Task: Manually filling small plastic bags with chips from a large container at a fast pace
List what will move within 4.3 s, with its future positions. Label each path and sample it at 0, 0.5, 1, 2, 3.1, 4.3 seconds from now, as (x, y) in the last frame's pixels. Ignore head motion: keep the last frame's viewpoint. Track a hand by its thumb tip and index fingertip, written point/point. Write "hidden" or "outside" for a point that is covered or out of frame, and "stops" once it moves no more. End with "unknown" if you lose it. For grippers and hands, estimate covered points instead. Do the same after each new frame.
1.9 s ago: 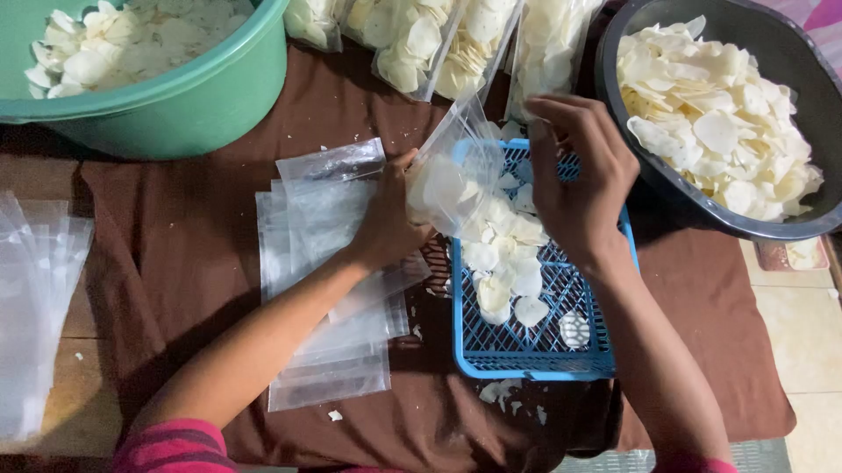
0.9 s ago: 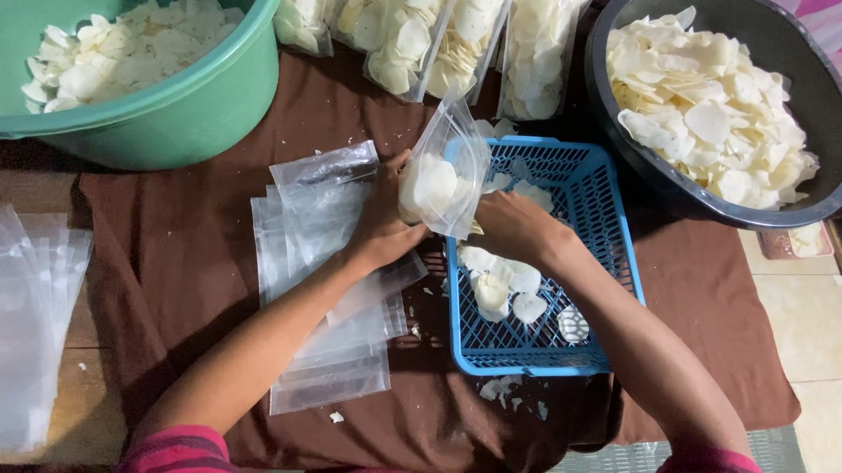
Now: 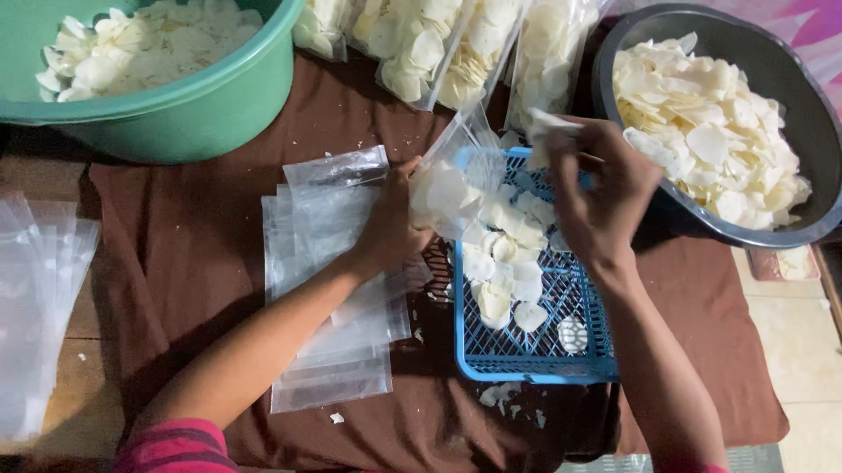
left hand: (435, 225)/(424, 157) (441, 223)/(445, 181) (445, 219)/(427, 155) (452, 227)/(430, 159) (445, 225)/(426, 160) (442, 225)/(422, 160)
right hand: (558, 140)/(553, 144) (512, 171)/(524, 139) (493, 297)/(497, 257) (524, 177)/(523, 181) (488, 213)/(489, 213) (470, 225)/(467, 214)

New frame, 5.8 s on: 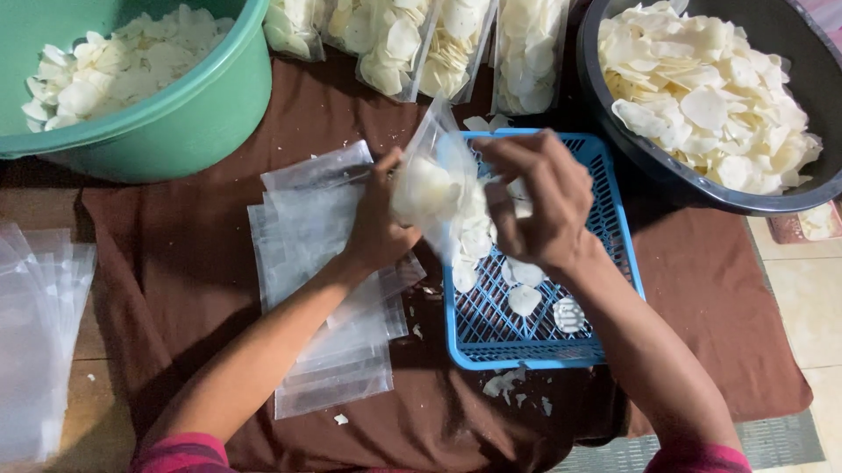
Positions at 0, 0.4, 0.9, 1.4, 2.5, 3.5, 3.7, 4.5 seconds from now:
clear plastic bag of chips: (434, 181) (419, 165) (425, 169) (400, 200) (420, 171) (419, 161) (420, 165) (425, 168)
left hand: (425, 219)/(407, 157) (436, 208)/(398, 139) (430, 210)/(394, 144) (423, 215)/(394, 147) (434, 211)/(396, 141) (429, 203)/(383, 141) (431, 208)/(389, 144) (419, 214)/(389, 146)
right hand: (498, 177)/(478, 143) (477, 232)/(476, 206) (503, 117)/(498, 119) (485, 141)/(457, 127) (468, 192)/(464, 190) (486, 223)/(494, 183) (474, 204)/(473, 192) (508, 121)/(498, 124)

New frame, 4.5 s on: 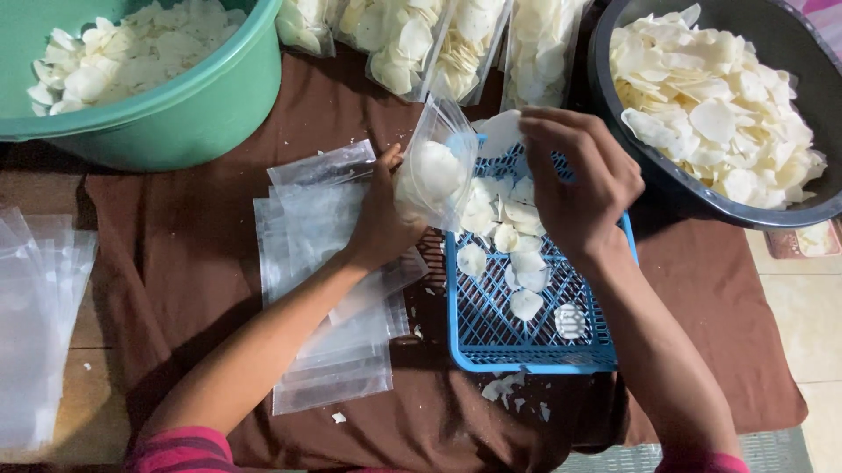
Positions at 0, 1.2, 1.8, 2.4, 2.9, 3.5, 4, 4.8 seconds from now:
right hand: (528, 124)/(517, 127) (499, 213)/(501, 204) (491, 138)/(469, 128) (518, 219)/(528, 200) (478, 176)/(497, 100) (501, 218)/(492, 190) (498, 191)/(533, 97) (467, 223)/(476, 207)

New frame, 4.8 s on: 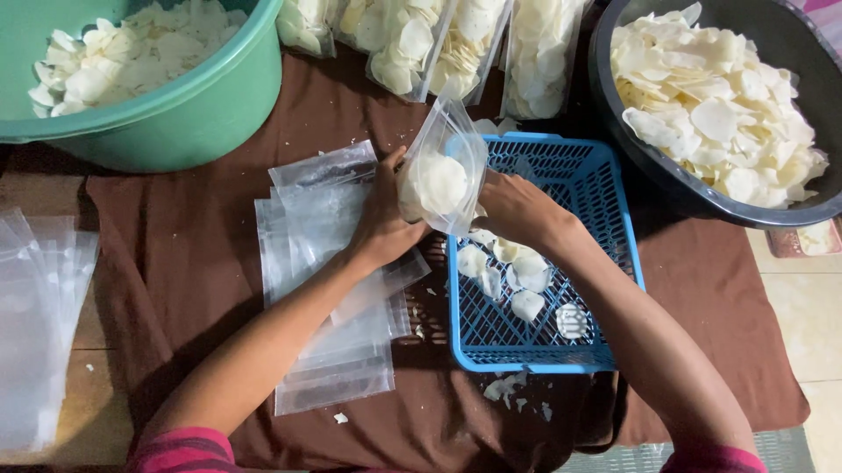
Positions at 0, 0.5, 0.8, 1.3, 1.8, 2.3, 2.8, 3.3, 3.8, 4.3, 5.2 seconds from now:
left hand: (433, 213)/(408, 144) (430, 213)/(407, 146) (434, 222)/(406, 147) (439, 219)/(407, 148) (430, 212)/(408, 148) (433, 215)/(410, 152) (431, 217)/(416, 162) (441, 208)/(405, 145) (439, 207)/(400, 148) (438, 207)/(404, 145) (441, 209)/(410, 145)
right hand: (467, 222)/(476, 207) (482, 209)/(481, 206) (510, 130)/(497, 131) (523, 127)/(494, 114) (483, 206)/(490, 203) (509, 156)/(488, 138) (487, 188)/(468, 129) (486, 199)/(489, 175) (534, 316)/(514, 214) (504, 173)/(492, 155) (503, 167)/(498, 163)

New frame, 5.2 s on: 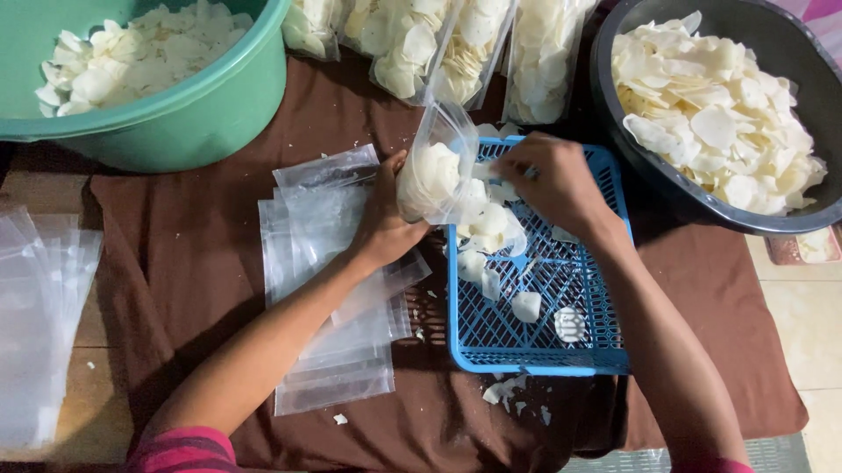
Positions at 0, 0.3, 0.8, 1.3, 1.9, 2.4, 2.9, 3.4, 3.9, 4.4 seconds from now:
clear plastic bag of chips: (437, 168) (441, 173) (421, 197) (427, 169) (436, 171) (437, 174) (435, 175) (423, 159) (441, 171) (433, 185)
white chip: (487, 171) (509, 119) hidden hidden hidden hidden hidden hidden hidden hidden
left hand: (442, 210)/(412, 147) (439, 213)/(405, 154) (441, 225)/(408, 156) (435, 206)/(408, 151) (440, 216)/(409, 151) (426, 216)/(413, 159) (428, 216)/(415, 159) (439, 204)/(404, 145) (445, 222)/(406, 154) (445, 224)/(413, 155)
right hand: (504, 168)/(498, 164) (524, 120)/(539, 90) (501, 110)/(510, 118) (472, 207)/(467, 190) (471, 212)/(464, 205) (468, 167)/(449, 159) (482, 166)/(462, 141) (482, 219)/(483, 196) (498, 138)/(524, 81) (525, 140)/(514, 69)

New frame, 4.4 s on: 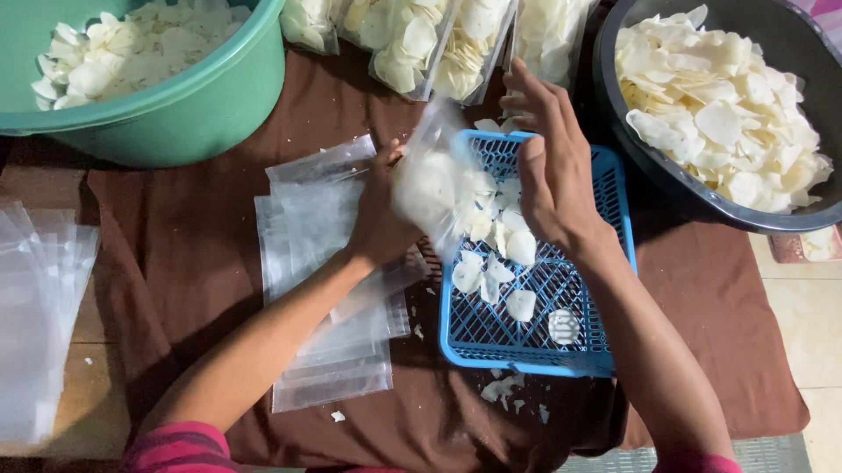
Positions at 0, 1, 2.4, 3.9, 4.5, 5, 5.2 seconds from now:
clear plastic bag of chips: (433, 181) (444, 166) (444, 169) (440, 166) stops
white chip: hidden hidden hidden hidden hidden (504, 121) (513, 101)
left hand: (445, 221)/(413, 150) (439, 210)/(409, 142) (434, 214)/(407, 146) (430, 213)/(406, 154) (442, 212)/(408, 145) (442, 213)/(410, 148) (432, 211)/(412, 155)
right hand: (526, 136)/(517, 63) (514, 132)/(541, 103) (503, 151)/(461, 149) (450, 170)/(472, 49) (506, 222)/(507, 198) (492, 150)/(516, 136) (489, 134)/(518, 70)

